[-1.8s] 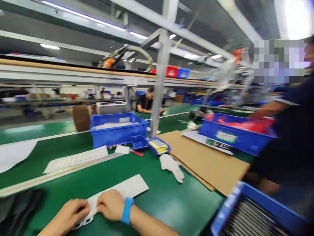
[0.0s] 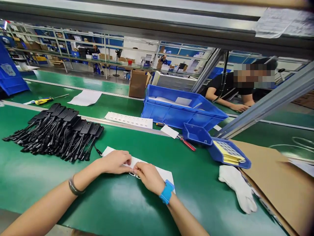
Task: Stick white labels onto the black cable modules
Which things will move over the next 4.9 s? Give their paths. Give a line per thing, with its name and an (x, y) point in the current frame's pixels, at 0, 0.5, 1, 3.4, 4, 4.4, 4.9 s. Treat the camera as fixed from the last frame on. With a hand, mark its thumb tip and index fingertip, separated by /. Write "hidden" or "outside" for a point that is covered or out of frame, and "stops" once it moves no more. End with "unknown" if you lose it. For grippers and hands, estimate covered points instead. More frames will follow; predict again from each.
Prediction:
white label backing sheet: (139, 167) (135, 165) (131, 162) (141, 151) (136, 151) (142, 146) (138, 139)
left hand: (131, 169)/(127, 166) (132, 166)/(127, 167) (137, 170)/(132, 166) (130, 145)/(124, 146) (114, 142)/(118, 134) (113, 140)/(110, 128) (101, 132)/(102, 125)
right hand: (136, 169)/(136, 174) (142, 169)/(142, 173) (144, 171)/(145, 175) (155, 157)/(154, 156) (164, 156)/(163, 152) (176, 140)/(170, 146) (192, 142)/(191, 142)

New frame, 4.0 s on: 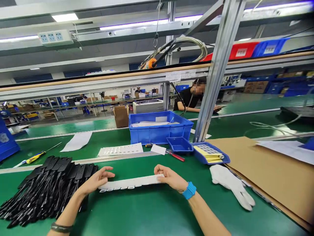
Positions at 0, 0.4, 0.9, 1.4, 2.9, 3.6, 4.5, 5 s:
white label backing sheet: (132, 182) (136, 175) (131, 169) stops
black cable module: hidden hidden hidden (90, 175) (139, 207) (139, 207) (133, 199) (149, 184)
white label with window: hidden hidden (168, 159) (157, 162) (138, 193) (139, 194) (132, 188) (146, 174)
left hand: (110, 179)/(113, 170) (109, 177)/(106, 166) (98, 173)/(98, 165) (89, 171)/(87, 163) (142, 205)/(143, 190) (143, 204)/(144, 190) (133, 187)/(136, 184) (133, 186)/(132, 176)
right hand: (157, 179)/(156, 175) (162, 160)/(160, 167) (175, 157)/(176, 157) (163, 160)/(163, 160) (140, 186)/(140, 185) (141, 186)/(142, 186) (135, 193)/(133, 179) (148, 182)/(145, 165)

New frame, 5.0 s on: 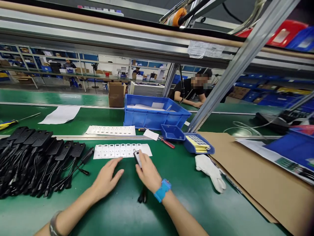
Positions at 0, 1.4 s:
black cable module: (141, 168) (180, 161)
black cable module: (84, 161) (112, 175)
white label with window: (138, 158) (175, 155)
left hand: (123, 169)/(123, 158) (115, 164)/(114, 164)
right hand: (139, 165)/(138, 149) (144, 156)/(142, 161)

